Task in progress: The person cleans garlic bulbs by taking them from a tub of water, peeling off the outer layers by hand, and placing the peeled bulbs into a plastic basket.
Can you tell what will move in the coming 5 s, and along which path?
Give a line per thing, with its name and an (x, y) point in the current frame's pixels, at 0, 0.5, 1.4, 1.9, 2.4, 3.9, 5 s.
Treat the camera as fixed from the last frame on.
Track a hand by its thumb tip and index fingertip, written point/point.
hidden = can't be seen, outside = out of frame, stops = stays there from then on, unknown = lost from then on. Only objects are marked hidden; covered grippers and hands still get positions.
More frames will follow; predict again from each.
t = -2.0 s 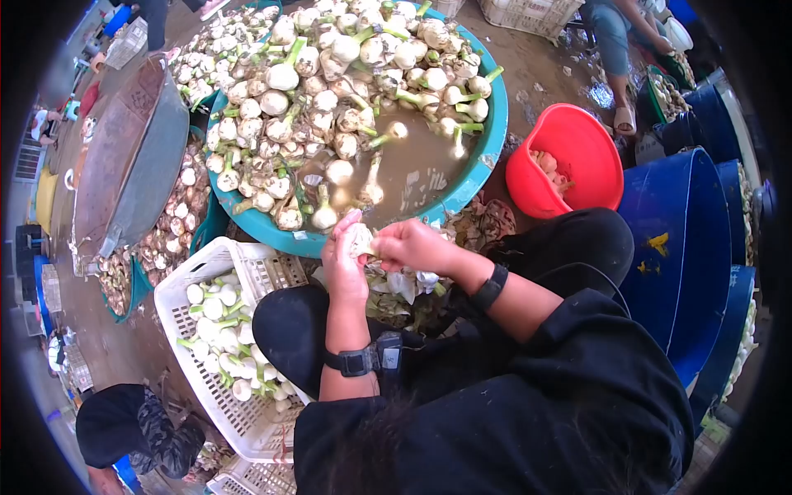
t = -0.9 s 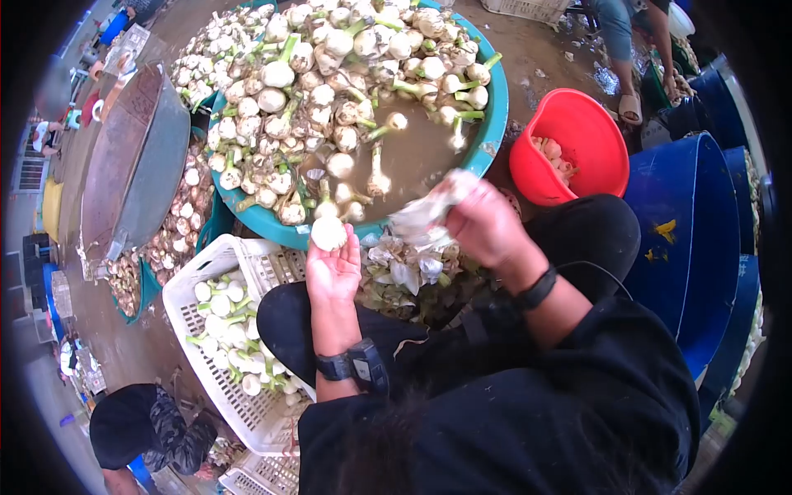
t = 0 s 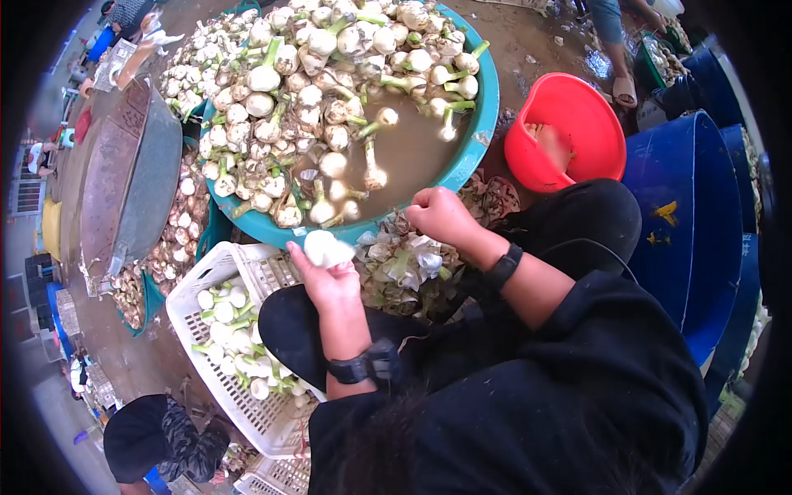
garlic bulb with green stalk: (322, 247) (322, 247) (338, 237) (501, 149) hidden hidden hidden
garlic bulb with green stalk: (447, 132) (447, 132) (447, 132) (406, 162) (356, 202) (334, 232) (355, 258)
left hand: (286, 243)/(309, 234) (293, 237)/(311, 241) (312, 235)/(330, 239) (286, 235)/(320, 234) (346, 200)/(357, 200) (320, 231)/(319, 219) (334, 230)/(338, 232)
right hand: (406, 206)/(414, 212) (391, 260)/(409, 252) (361, 238)/(371, 235) (479, 83)/(417, 92) (365, 220)/(358, 199) (399, 280)/(386, 261) (357, 239)/(352, 233)

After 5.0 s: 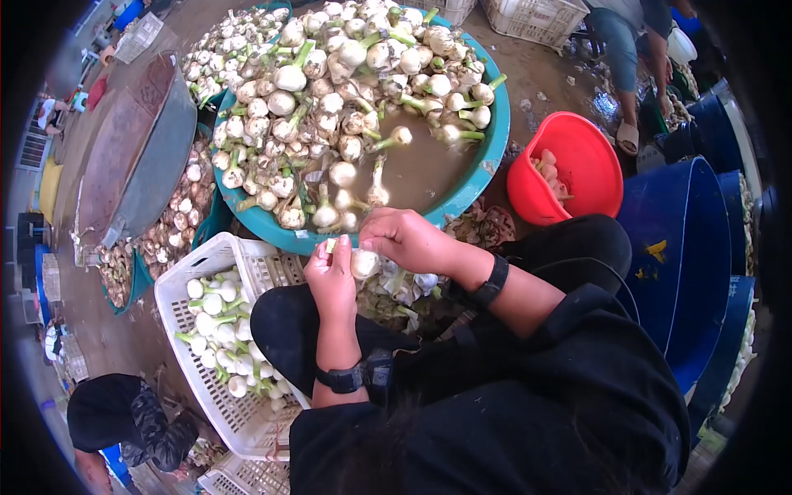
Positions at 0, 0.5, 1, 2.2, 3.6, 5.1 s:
garlic bulb with green stalk: (364, 262) (332, 248) (582, 165) hidden hidden hidden
garlic bulb with green stalk: (377, 196) (377, 196) (377, 196) (361, 232) (370, 225) hidden
left hand: (343, 234)/(346, 237) (312, 237)/(318, 244) (339, 226)/(343, 224) (349, 208)/(357, 212) (357, 243)/(348, 219) (274, 254)/(289, 248)
right hand: (366, 246)/(362, 239) (413, 269)/(409, 258) (472, 94)/(437, 108) (381, 249)/(390, 252) (378, 210)/(366, 213) (376, 168)/(387, 169)

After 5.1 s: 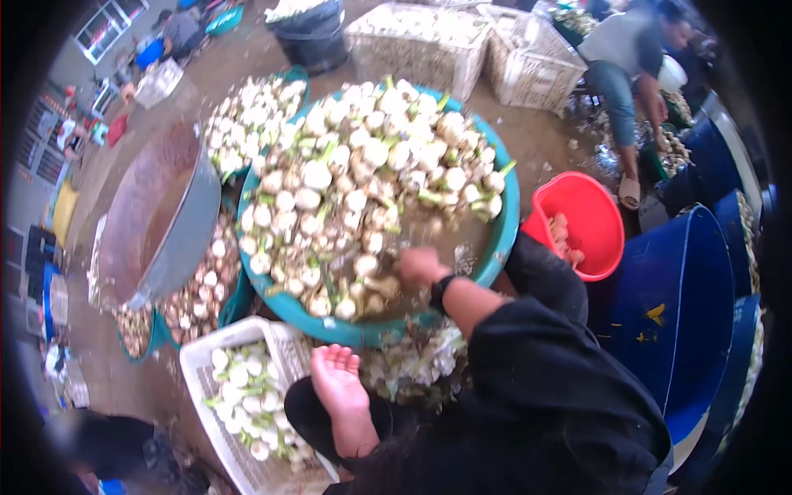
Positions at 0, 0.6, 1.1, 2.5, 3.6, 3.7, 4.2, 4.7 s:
garlic bulb with green stalk: hidden (391, 346) (384, 351) (373, 363) (327, 349) (318, 360) hidden hidden
garlic bulb with green stalk: (391, 297) (391, 297) (391, 297) (391, 297) (391, 297) (391, 297) (360, 329) (374, 337)
left hand: (311, 350)/(323, 343) (387, 332)/(374, 326) (393, 334)/(392, 335) (330, 330)/(357, 337) (303, 352)/(308, 362) (292, 364)/(294, 373) (340, 327)/(350, 319) (363, 330)/(372, 323)
right hand: (398, 264)/(408, 263) (413, 357)/(417, 352) (406, 354)/(415, 355) (408, 409)/(406, 402) (395, 372)/(390, 342) (359, 353)/(358, 325) (365, 310)/(368, 277) (389, 335)/(394, 342)

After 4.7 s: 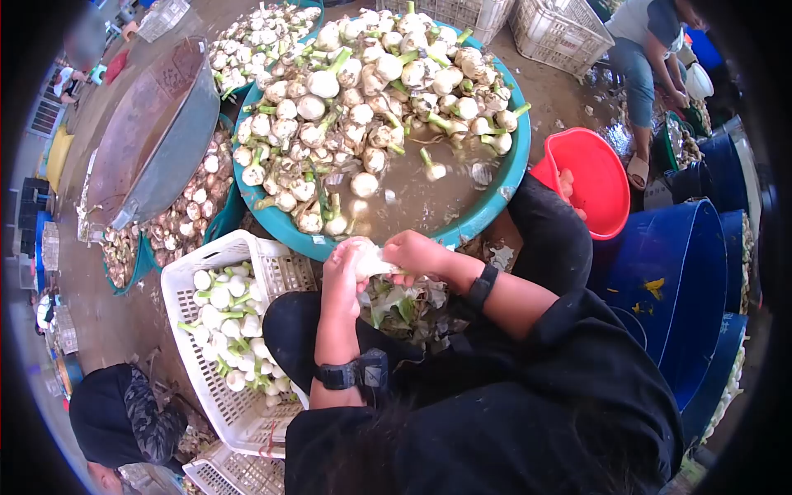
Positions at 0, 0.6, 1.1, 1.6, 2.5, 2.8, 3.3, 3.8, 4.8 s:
garlic bulb with green stalk: (365, 259) (354, 246) (237, 286) hidden hidden hidden hidden hidden hidden
garlic bulb with green stalk: (436, 171) (436, 171) (436, 171) (399, 188) (404, 251) (396, 239) (343, 254) (326, 262) hidden
garlic bulb with green stalk: hidden hidden hidden hidden hidden (336, 228) (336, 228) (336, 228) (338, 262)
left hand: (356, 242)/(366, 237) (341, 256)/(338, 242) (230, 295)/(244, 278) (346, 215)/(347, 217) (404, 266)/(388, 233) (380, 262)/(378, 245) (310, 251)/(325, 244) (305, 256)/(321, 251) (319, 240)/(324, 233)
right hand: (383, 252)/(388, 260) (391, 257)/(377, 259) (427, 278)/(421, 262) (390, 191)/(380, 178) (405, 253)/(412, 256) (400, 235)/(390, 234) (416, 275)/(425, 265) (388, 262)/(397, 282) (356, 240)/(353, 237)

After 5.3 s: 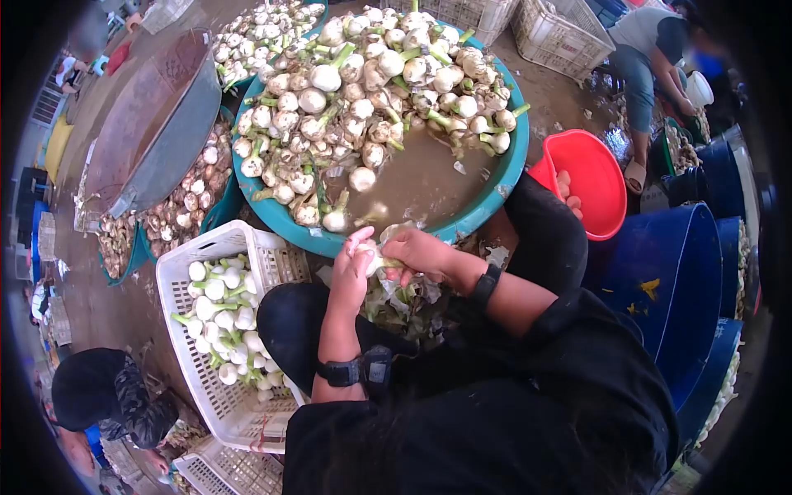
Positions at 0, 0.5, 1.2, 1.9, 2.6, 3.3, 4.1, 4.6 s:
garlic bulb with green stalk: (370, 257) (371, 246) (355, 254) (338, 247) (344, 254) (335, 255) (625, 185) hidden
garlic bulb with green stalk: (377, 212) (377, 212) (377, 212) (377, 212) (377, 212) (377, 212) (377, 212) (346, 247)
left hand: (366, 244)/(370, 226) (374, 258)/(375, 232) (331, 238)/(336, 235) (318, 248)/(323, 262) (323, 250)/(330, 267) (318, 250)/(318, 265) (320, 233)/(332, 235) (330, 226)/(346, 229)
right hand: (384, 250)/(388, 264) (383, 227)/(378, 237) (367, 234)/(364, 225) (356, 256)/(364, 260) (367, 259)/(375, 259) (382, 267)/(390, 263) (400, 171)/(394, 183) (363, 259)/(371, 260)

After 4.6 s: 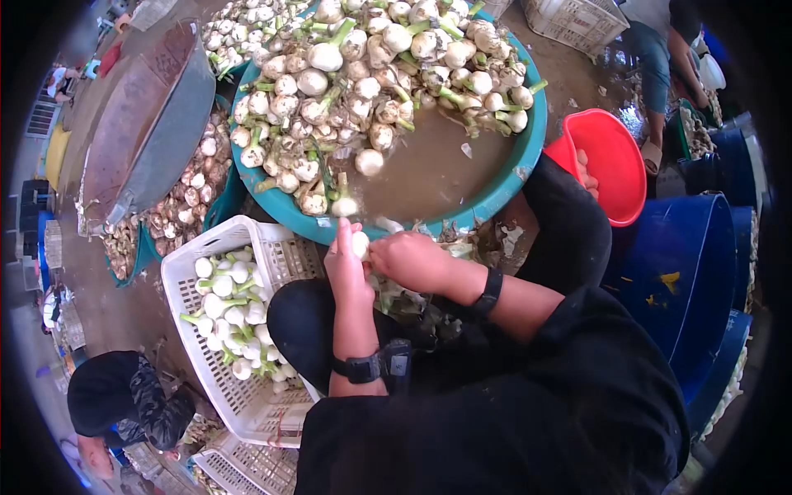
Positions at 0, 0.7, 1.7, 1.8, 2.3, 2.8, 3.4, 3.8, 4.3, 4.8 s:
garlic bulb with green stalk: (358, 245) (392, 244) (343, 242) (327, 245) (580, 191) hidden hidden hidden hidden hidden
garlic bulb with green stalk: (369, 162) (369, 162) (369, 162) (369, 162) (369, 162) (370, 188) (373, 227) (376, 224) (410, 206) (338, 235)
left hand: (339, 219)/(357, 221) (396, 258)/(396, 229) (315, 240)/(325, 246) (298, 243)/(312, 245) (275, 252)/(291, 246) (323, 219)/(330, 222) (344, 222)/(355, 226) (331, 226)/(351, 215) (388, 248)/(386, 231) (323, 233)/(332, 226)
right hand: (376, 254)/(385, 254) (399, 225)/(398, 232) (375, 238)/(389, 250) (408, 266)/(421, 257) (441, 115)/(380, 115) (351, 201)/(335, 189) (384, 248)/(392, 246) (378, 238)/(371, 255) (403, 214)/(390, 217) (537, 188)/(513, 167)

